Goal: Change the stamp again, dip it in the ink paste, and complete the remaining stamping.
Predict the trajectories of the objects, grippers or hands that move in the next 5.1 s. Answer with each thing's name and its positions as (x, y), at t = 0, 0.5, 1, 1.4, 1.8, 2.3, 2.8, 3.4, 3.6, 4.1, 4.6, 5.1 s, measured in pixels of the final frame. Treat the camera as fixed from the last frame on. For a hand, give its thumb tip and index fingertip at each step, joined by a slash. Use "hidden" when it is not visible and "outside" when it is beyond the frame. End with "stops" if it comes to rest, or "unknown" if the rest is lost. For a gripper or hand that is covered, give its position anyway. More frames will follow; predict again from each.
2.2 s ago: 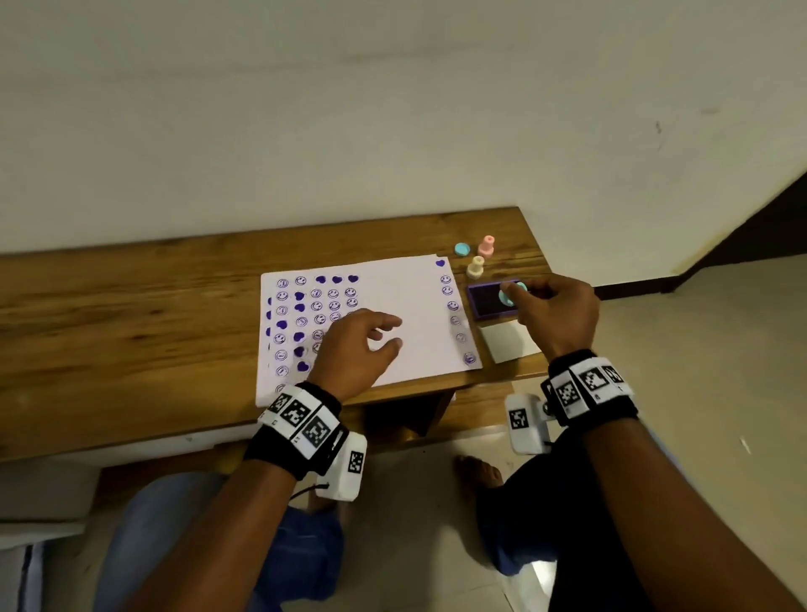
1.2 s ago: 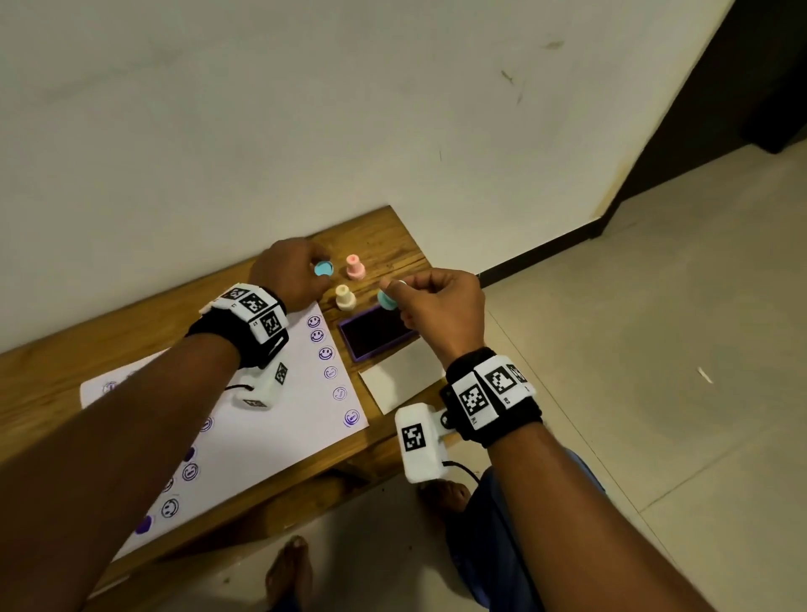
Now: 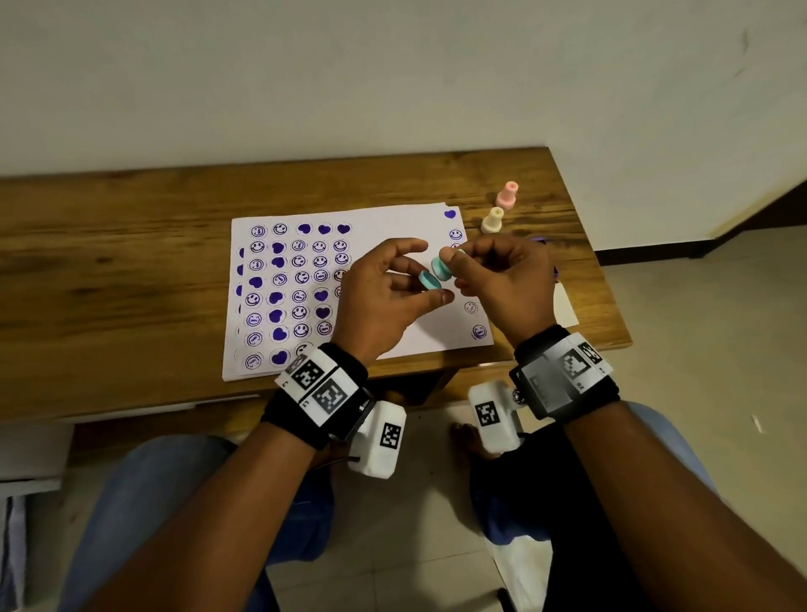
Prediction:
teal stamp: (441, 268) (440, 274) (432, 277) (426, 280) (486, 259) (557, 199) (544, 207) (542, 213) stops
teal stamp cap: (429, 280) (434, 281) (429, 282) (421, 283) (481, 263) hidden hidden hidden hidden hidden hidden hidden
pink stamp: (507, 194) (507, 194) (507, 194) (507, 194) (507, 194) (507, 194) (507, 194) (503, 197) (504, 180) (499, 248) (464, 272) (530, 239)
pink cap with yellow smiley: hidden hidden hidden hidden hidden hidden hidden hidden hidden (492, 251) (457, 271) (418, 249)
left hand: (452, 294)/(425, 245) (453, 296)/(432, 247) (449, 295)/(429, 252) (444, 296)/(425, 249) (464, 284)/(445, 246) (473, 259)/(468, 237) (472, 269)/(465, 243) (465, 270)/(460, 241) (470, 258)/(458, 238) (498, 263)/(490, 224) (460, 283)/(451, 257) (423, 260)/(416, 237)
right hand: (450, 247)/(455, 254) (445, 254)/(449, 262) (442, 260)/(440, 264) (433, 263)/(434, 269) (488, 247)/(491, 251) (546, 202)/(553, 193) (526, 208)/(536, 203) (503, 195)/(491, 188) (499, 177)/(501, 168) (512, 243)/(503, 234) (477, 263)/(463, 260) (539, 234)/(522, 227)

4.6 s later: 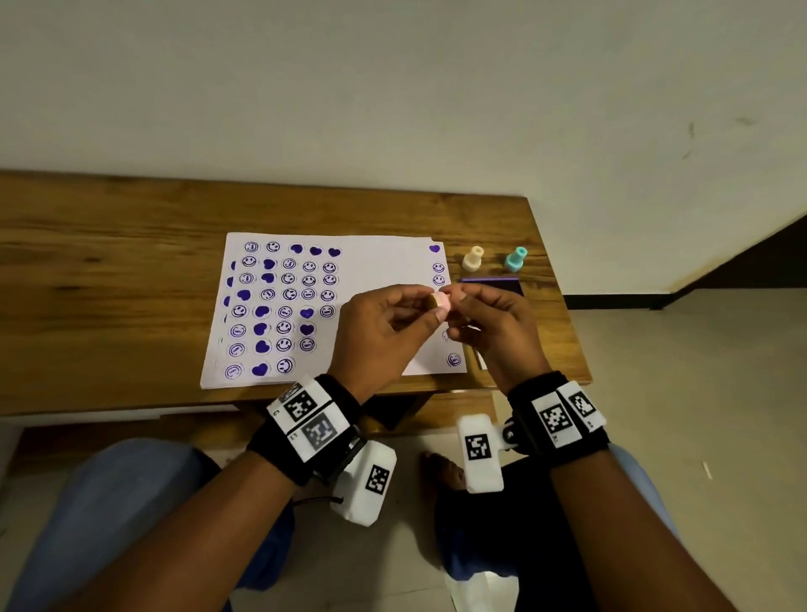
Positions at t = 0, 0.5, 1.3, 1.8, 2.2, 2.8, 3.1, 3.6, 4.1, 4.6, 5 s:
pink stamp: (444, 302) (505, 277) (514, 268) (527, 282) (525, 283) (510, 289) (502, 284) (499, 290) (494, 293) stops
pink cap with yellow smiley: (438, 300) (404, 277) (405, 287) (479, 218) (471, 232) stops
left hand: (440, 311)/(434, 286) (408, 287)/(403, 266) (407, 298)/(402, 271) (486, 224)/(486, 206) (475, 243)/(478, 227) (471, 279)/(470, 259) (481, 315)/(477, 277) (482, 316)/(475, 285) stops
right hand: (457, 295)/(444, 291) (512, 274)/(498, 266) (525, 274)/(513, 263) (525, 279)/(533, 269) (523, 280)/(531, 274) (508, 282)/(519, 273) (506, 276)/(509, 269) (502, 279)/(504, 276) (497, 284)/(504, 283) (488, 289)/(501, 284) (487, 293)/(497, 289)

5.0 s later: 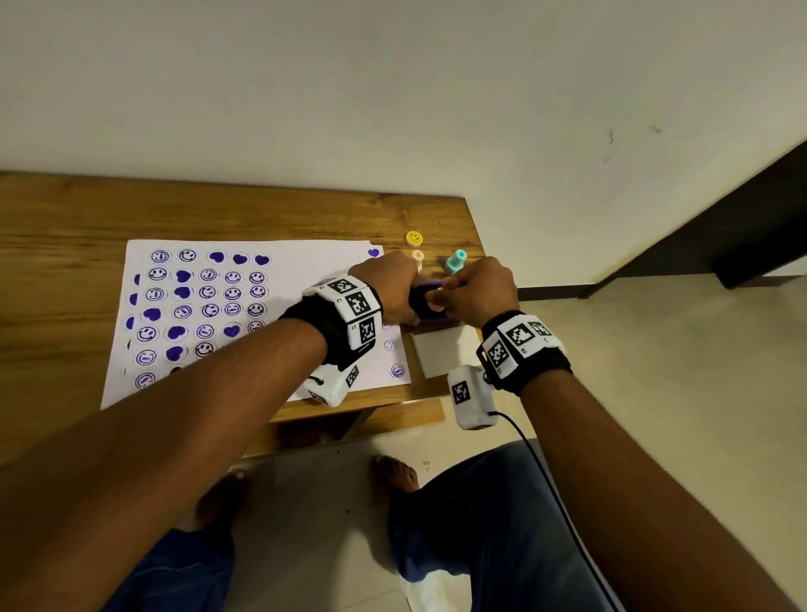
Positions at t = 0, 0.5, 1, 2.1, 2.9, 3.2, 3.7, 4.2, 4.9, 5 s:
pink stamp: (435, 300) (465, 273) (426, 308) (303, 353) (260, 375) (234, 388) hidden hidden hidden hidden
left hand: (421, 322)/(411, 292) (431, 319)/(417, 292) (303, 304)/(294, 277) (199, 334)/(190, 303) (198, 358)/(189, 316) (202, 379)/(190, 317) (204, 387)/(194, 324) (199, 387)/(191, 329) (203, 396)/(195, 333) (205, 394)/(199, 333)
right hand: (430, 300)/(439, 295) (466, 271)/(468, 275) (430, 330)/(386, 299) (288, 387)/(288, 347) (251, 370)/(266, 367) (227, 377)/(244, 387) (215, 374)/(230, 384) (205, 372)/(234, 375) (200, 379)/(238, 376) (211, 355)/(240, 367)

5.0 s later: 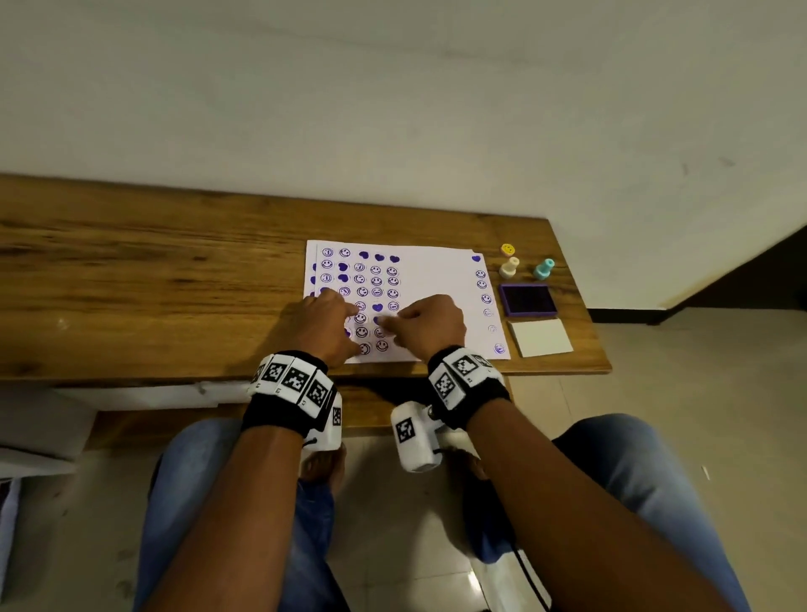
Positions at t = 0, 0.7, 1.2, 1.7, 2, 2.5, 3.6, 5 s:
pink stamp: hidden (441, 341) (469, 338) (523, 300) (545, 281) (559, 276) (529, 268) (482, 286)
pink cap with yellow smiley: (508, 250) (508, 250) (508, 250) (508, 250) (508, 250) (508, 250) (480, 273) (473, 287)
left hand: (364, 347)/(357, 304) (360, 346)/(356, 302) (363, 332)/(356, 296) (419, 314)/(417, 295) (478, 288)/(478, 273) (508, 242)/(523, 235) (486, 279)/(483, 262) (478, 298)/(469, 274)
right hand: (376, 316)/(391, 328) (436, 326)/(444, 335) (463, 327)/(473, 329) (523, 291)/(528, 295) (545, 272)/(546, 274) (557, 268)/(559, 276) (536, 264)/(540, 257) (489, 278)/(487, 276)

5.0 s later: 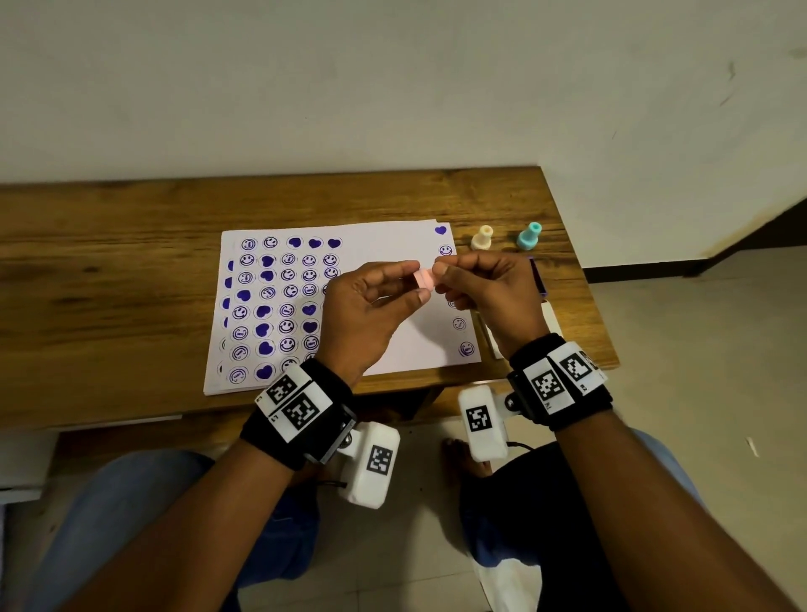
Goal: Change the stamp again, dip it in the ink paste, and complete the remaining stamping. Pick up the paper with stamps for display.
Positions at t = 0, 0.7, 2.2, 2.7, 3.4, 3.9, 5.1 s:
pink stamp: (427, 279) (428, 287) (505, 230) stops
left hand: (424, 295)/(414, 263) (428, 307)/(420, 270) (356, 277)/(351, 261) (230, 339)/(208, 311) (239, 349)/(216, 314) stops
right hand: (439, 266)/(436, 263) (433, 281)/(432, 274) (493, 211)/(495, 202) (426, 315)/(453, 292) (415, 303)/(453, 296) (416, 300)/(455, 319) (446, 273)/(456, 277)

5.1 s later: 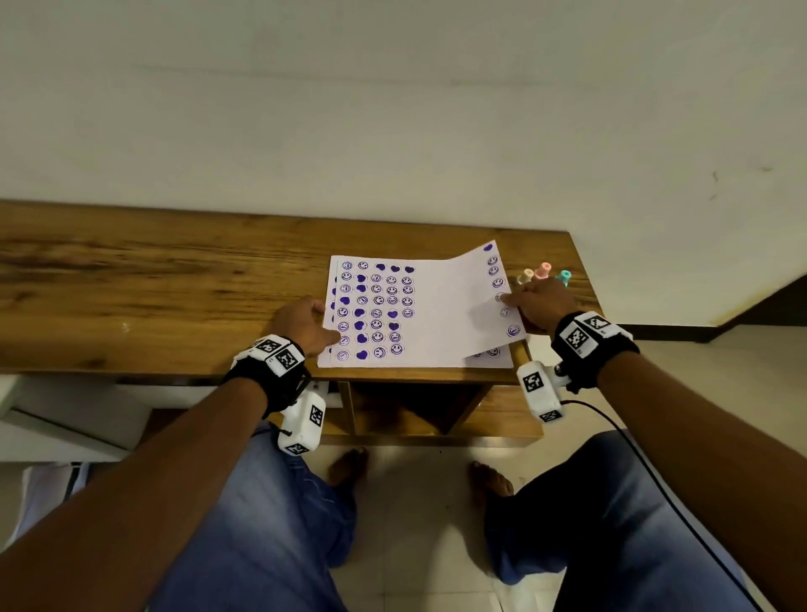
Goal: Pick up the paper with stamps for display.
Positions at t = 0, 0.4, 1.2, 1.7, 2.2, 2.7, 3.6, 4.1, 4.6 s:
partly stamped paper sheet: (425, 310) (444, 285) (484, 202) (467, 167) (465, 111) (467, 89) (467, 82) stops
left hand: (340, 339)/(327, 315) (341, 296)/(342, 297) (381, 240)/(382, 234) (346, 119)/(346, 112) (345, 46)/(337, 41) (336, 27)/(328, 28) (331, 26)/(322, 28) stops
right hand: (502, 297)/(509, 300) (525, 269)/(526, 275) (655, 212)/(665, 215) (631, 179)/(628, 183) (634, 95)/(636, 106) (649, 56)/(659, 68) (668, 36)/(665, 52) (667, 36)/(667, 53) (664, 38)/(672, 55)

